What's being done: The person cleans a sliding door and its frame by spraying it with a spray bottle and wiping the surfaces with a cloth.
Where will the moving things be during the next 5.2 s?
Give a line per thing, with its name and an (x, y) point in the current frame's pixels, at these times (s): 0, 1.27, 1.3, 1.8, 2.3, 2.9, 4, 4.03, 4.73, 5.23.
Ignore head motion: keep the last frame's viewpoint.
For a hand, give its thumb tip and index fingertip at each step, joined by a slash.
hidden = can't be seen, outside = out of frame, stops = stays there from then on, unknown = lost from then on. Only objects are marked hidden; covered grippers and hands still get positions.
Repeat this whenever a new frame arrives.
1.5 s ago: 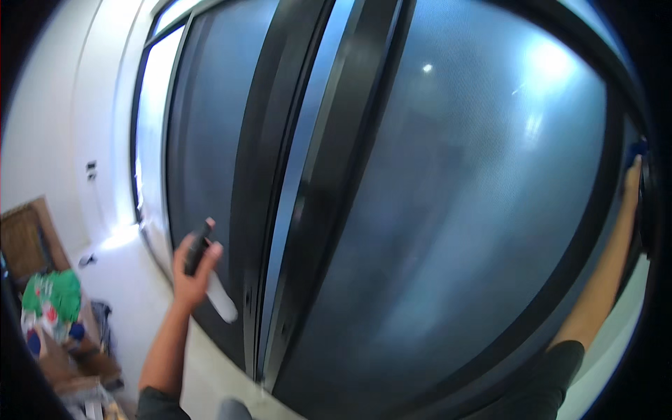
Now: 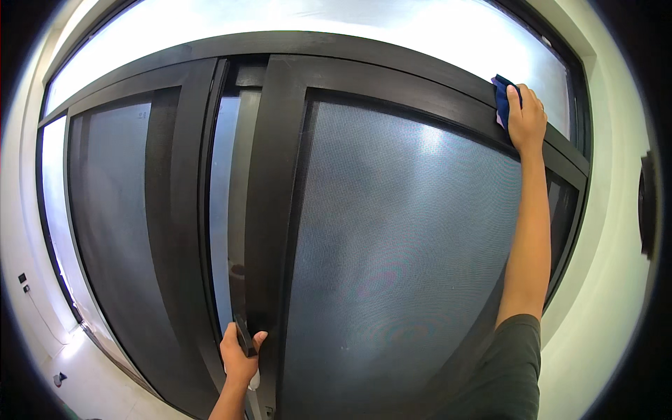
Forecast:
blue and purple cloth: (505, 100) (286, 49) (302, 51) (586, 136) (383, 62) (597, 173) (484, 147) (477, 157) (390, 145) (498, 169)
left hand: (265, 333)/(243, 337) (270, 334)/(244, 338) (269, 334)/(244, 338) (261, 333)/(242, 333) (254, 331)/(233, 331) (255, 330)/(238, 326) (247, 327)/(226, 320) (248, 327)/(227, 319) (258, 328)/(237, 321) (267, 327)/(247, 331)
right hand: (509, 86)/(513, 91) (268, 29)/(288, 36) (284, 30)/(302, 36) (596, 128)/(587, 122) (381, 40)/(386, 37) (588, 182)/(595, 168) (485, 164)/(498, 145) (481, 165)/(496, 145) (387, 168)/(405, 147) (487, 168)/(509, 165)

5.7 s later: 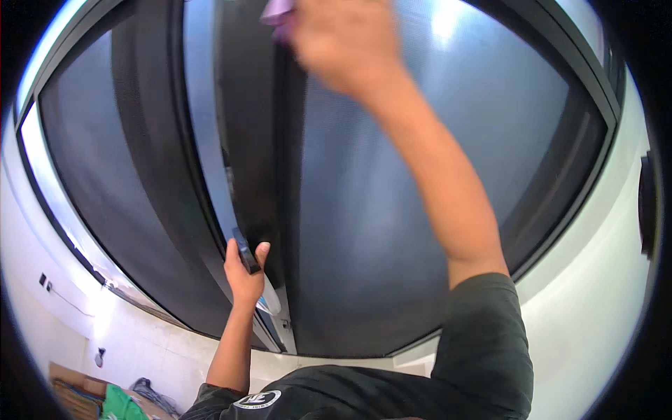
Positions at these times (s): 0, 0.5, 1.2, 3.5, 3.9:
white spray bottle with black trigger: (256, 276) (248, 277) (245, 278) (264, 263) (254, 268)
blue and purple cloth: (284, 19) (593, 137) (587, 134) (336, 237) (447, 152)
left hand: (265, 245)/(245, 249) (255, 247)/(237, 232) (252, 245)/(238, 230) (273, 233)/(256, 239) (274, 228)/(255, 234)
right hand: (310, 8)/outside (591, 121)/(599, 123) (579, 125)/(595, 118) (327, 251)/(319, 231) (439, 152)/(453, 124)

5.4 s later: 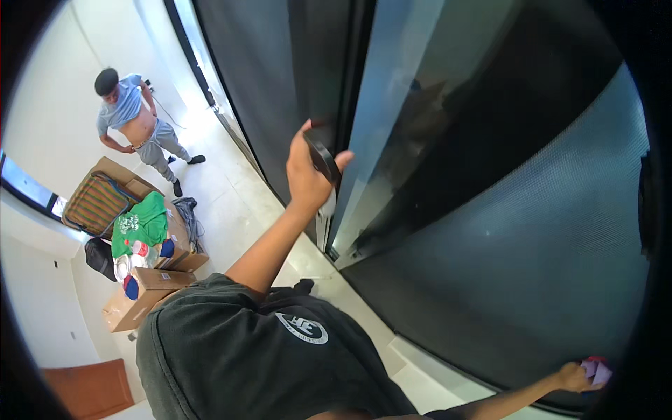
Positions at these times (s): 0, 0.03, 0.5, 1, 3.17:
white spray bottle with black trigger: (326, 181) (325, 179) (319, 182) (337, 196) (348, 186)
blue and purple cloth: (594, 371) (596, 372) (595, 351) (591, 322) (493, 267)
left hand: (342, 146)/(303, 122) (343, 146)/(303, 121) (368, 168)/(330, 142) (388, 182)/(357, 165) (394, 151)/(374, 120)
right hand: (588, 366)/(591, 366) (587, 367)/(592, 365) (588, 360)/(595, 364) (595, 311)/(611, 316) (501, 286)/(520, 292)

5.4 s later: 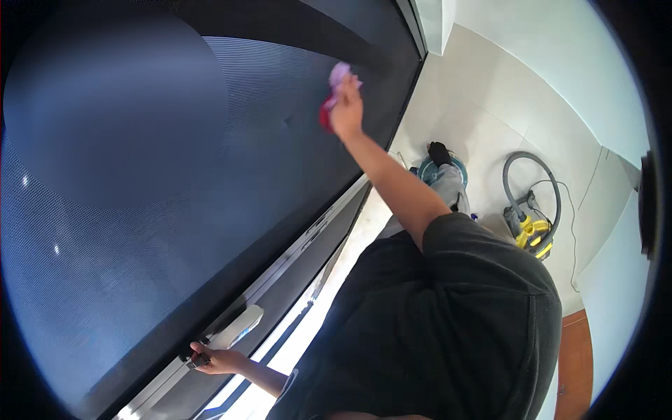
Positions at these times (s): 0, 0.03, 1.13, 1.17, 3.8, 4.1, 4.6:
white spray bottle with black trigger: (227, 336) (225, 335) (228, 331) (227, 332) (240, 331) (291, 323) (376, 252)
blue and purple cloth: (338, 92) (345, 86) (359, 33) (357, 24) hidden hidden (264, 128)
left hand: (190, 344)/(195, 346) (189, 341)/(193, 344) (189, 344)/(197, 345) (189, 345)/(197, 345) (207, 324)/(210, 332) (265, 320)/(271, 324) (360, 253)/(362, 264)
right hand: (341, 87)/(344, 74) (348, 81)/(351, 69) (356, 27)/(356, 21) (349, 30)/(349, 22) unknown

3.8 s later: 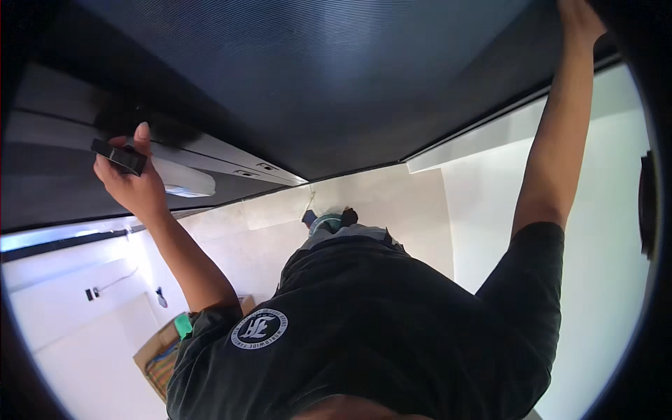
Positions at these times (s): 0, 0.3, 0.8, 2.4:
white spray bottle with black trigger: (164, 174) (195, 221) (290, 233) (313, 224)
blue and purple cloth: hidden hidden (366, 87) (313, 65)
left hand: (144, 124)/(127, 138) (176, 193)/(169, 204) (278, 222)/(271, 232) (312, 218)/(305, 226)

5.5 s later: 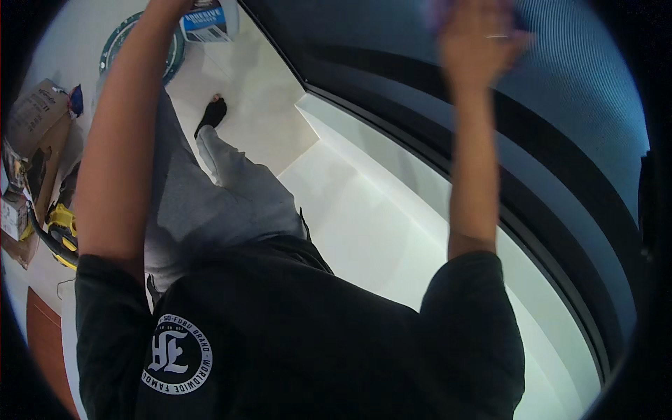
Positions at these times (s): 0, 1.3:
white spray bottle with black trigger: (208, 16) (174, 8)

